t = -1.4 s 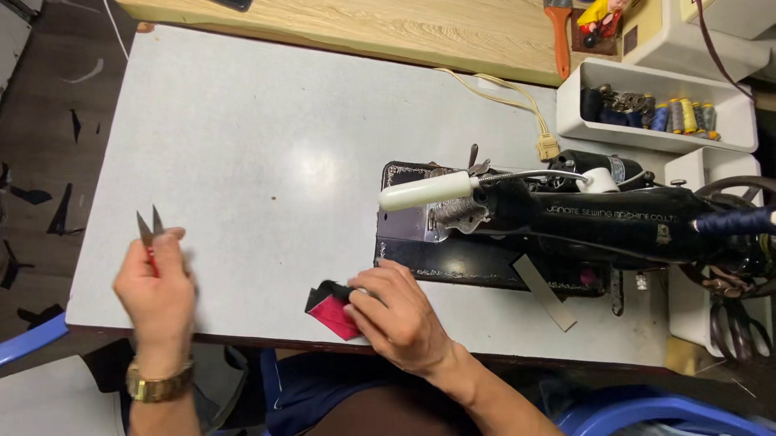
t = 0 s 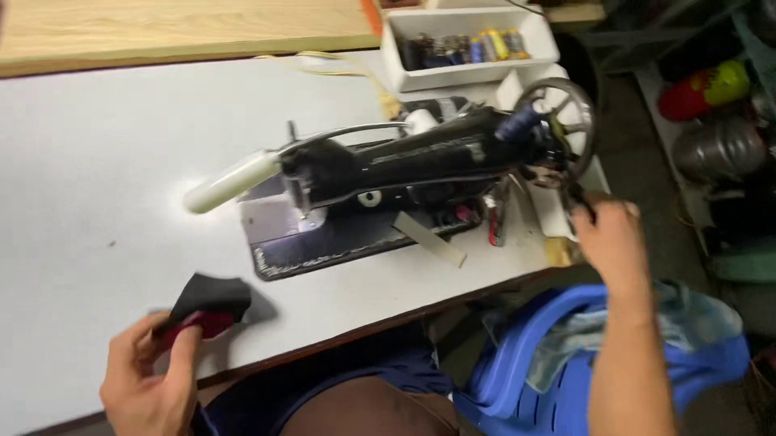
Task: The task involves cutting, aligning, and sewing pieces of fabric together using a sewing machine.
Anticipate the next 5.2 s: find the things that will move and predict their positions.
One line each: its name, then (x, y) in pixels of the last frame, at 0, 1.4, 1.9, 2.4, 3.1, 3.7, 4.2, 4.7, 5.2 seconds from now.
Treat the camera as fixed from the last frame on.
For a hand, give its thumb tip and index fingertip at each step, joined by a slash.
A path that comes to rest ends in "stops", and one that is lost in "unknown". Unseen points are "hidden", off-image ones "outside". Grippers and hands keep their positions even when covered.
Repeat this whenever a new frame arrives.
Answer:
black and red fabric piece: (206, 308) (173, 298) (220, 316) (223, 305) (227, 315) (234, 316) (235, 318) (229, 307) (231, 348)
large tailor's shears: (577, 201) (601, 268) (308, 392) (319, 336) (302, 344) (294, 354) (302, 355) (543, 255) (587, 198)
left hand: (191, 328)/(167, 315) (139, 292)/(163, 286) (176, 284)/(180, 274) (209, 299)/(191, 354) (220, 324)/(226, 345) (225, 326)/(236, 345) (227, 328)/(238, 347) (286, 358)/(269, 371) (251, 373)/(256, 358)
right hand: (579, 210)/(583, 218) (600, 260)/(587, 281) (371, 396)/(368, 405) (376, 337)/(375, 368) (359, 378)/(375, 378) (353, 386)/(369, 383) (357, 388)/(372, 384) (524, 262)/(513, 253) (574, 202)/(591, 185)

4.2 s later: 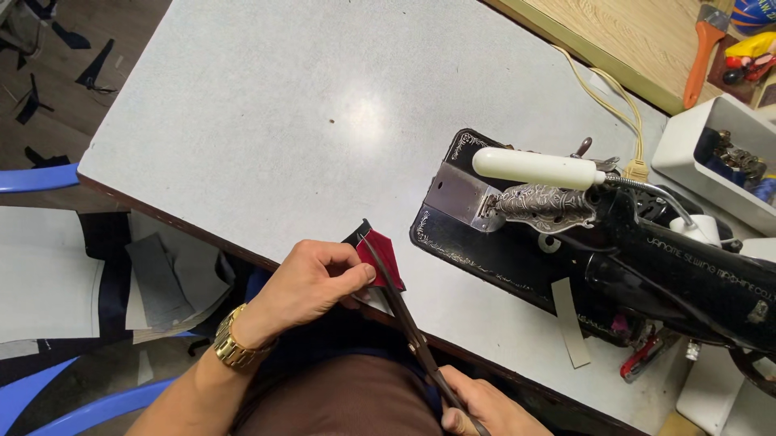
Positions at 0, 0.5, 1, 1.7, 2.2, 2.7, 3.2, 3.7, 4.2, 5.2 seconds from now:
black and red fabric piece: (375, 259) (376, 246) (362, 285) (383, 320) (351, 305) (374, 290) (380, 277) (380, 272) (381, 275) (354, 276)
large tailor's shears: (418, 344) outside (772, 424) (754, 420) stops
left hand: (374, 268)/(370, 290) (391, 328)/(368, 324) (369, 323)/(382, 314) (361, 305)/(366, 293) (327, 289)/(328, 304) (331, 263)/(312, 237) (365, 285)/(363, 244) (366, 283)/(370, 247) (366, 283)/(370, 247) (372, 307)/(373, 260)
right hand: (436, 410)/(432, 405) (644, 422)/(631, 399) (733, 405)/(767, 405) (415, 315)/(421, 292) (388, 290)/(404, 262) (416, 275)/(426, 261) (425, 284)/(424, 278) (492, 242)/(506, 236) (449, 246)/(489, 233) (649, 378)/(655, 359)

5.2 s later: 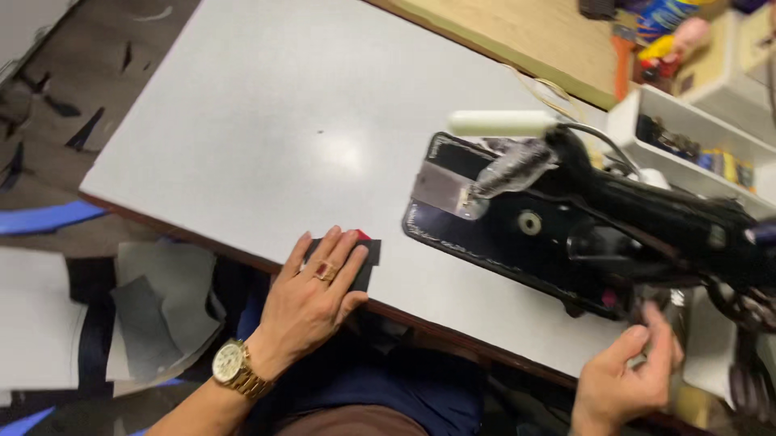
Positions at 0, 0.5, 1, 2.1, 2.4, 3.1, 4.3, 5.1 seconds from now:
black and red fabric piece: (352, 258) (337, 284) (173, 318) (200, 318) (170, 333) (173, 324) (91, 275) (91, 275)
beige striped fabric panel: (179, 297) (179, 297) (179, 297) (179, 297) (179, 297) (179, 297) (171, 304) (436, 322)
small gray fabric piece: (145, 325) (145, 325) (131, 308) (169, 303) (143, 313) (152, 302) (117, 305) (117, 305)
left hand: (371, 287)/(367, 244) (316, 267)/(314, 272) (155, 322)/(157, 320) (188, 320)/(181, 327) (156, 333)/(146, 343) (164, 330)/(135, 323) (106, 331)/(122, 336) (345, 300)/(333, 314)
right hand: (635, 325)/(637, 307) (356, 251)/(354, 237) (341, 258)/(347, 239) (328, 263)/(336, 253) (326, 264)/(335, 258) (324, 264)/(333, 260) (337, 266)/(339, 258) (475, 290)/(473, 280)

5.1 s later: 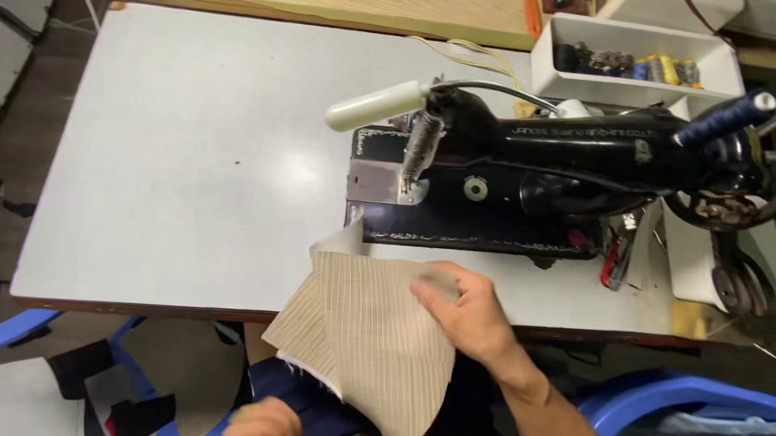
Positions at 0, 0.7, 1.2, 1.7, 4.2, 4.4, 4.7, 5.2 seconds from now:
beige striped fabric panel: (370, 333) (397, 250) (386, 219) (383, 195) (369, 184) (368, 179) stops
left hand: (272, 338)/(273, 353) (347, 210)/(356, 200) (371, 206)/(388, 180) (377, 206)/(393, 185) (370, 228)/(405, 193) (378, 229)/(402, 191) (388, 222)/(412, 192) (396, 216)/(411, 193)
right hand: (411, 285)/(411, 274) (431, 216)/(439, 207) (442, 207)/(440, 196) (449, 224)/(441, 207) unknown

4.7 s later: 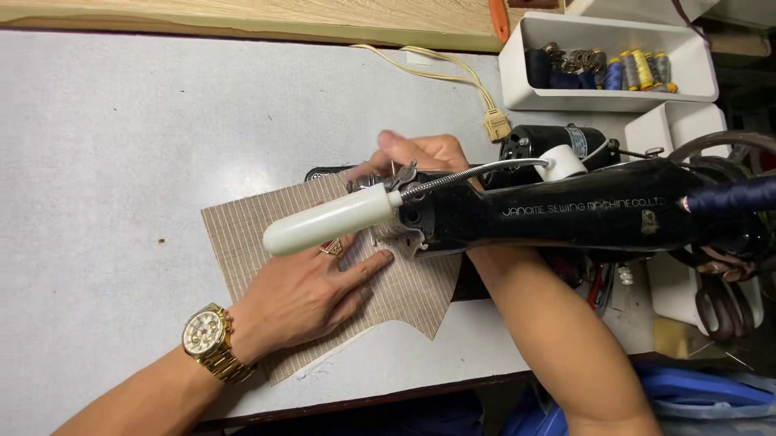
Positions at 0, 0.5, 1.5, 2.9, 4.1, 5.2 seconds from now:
beige striped fabric panel: (339, 269) (338, 263) (340, 261) (333, 250) (336, 254) (327, 262)
left hand: (366, 288)/(390, 249) (375, 282)/(389, 249) (369, 281)/(396, 245) (355, 278)/(380, 246) (361, 278)/(385, 249) outside
right hand: (394, 140)/(370, 173) (645, 262)/(609, 273) (629, 265)/(573, 288) (606, 268)/(576, 278) (604, 263)/(578, 272) unknown

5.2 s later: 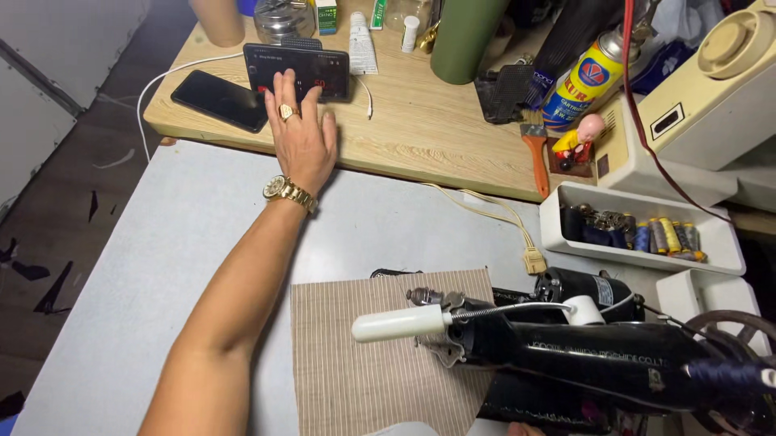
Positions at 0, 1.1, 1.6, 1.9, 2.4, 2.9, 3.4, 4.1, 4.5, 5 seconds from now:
black smartphone: (221, 101) (221, 101) (221, 101) (216, 99) (302, 256) (318, 277) (358, 256) (330, 271) (337, 273) (326, 276)
left hand: (326, 115)/(320, 92) (312, 109)/(308, 102) (324, 115)/(323, 112) (248, 115)/(240, 105) (297, 224)/(276, 243) (297, 235)/(296, 209) (341, 291)/(349, 309) (288, 242)/(307, 215) (309, 258)/(301, 219) (329, 276)/(292, 221)

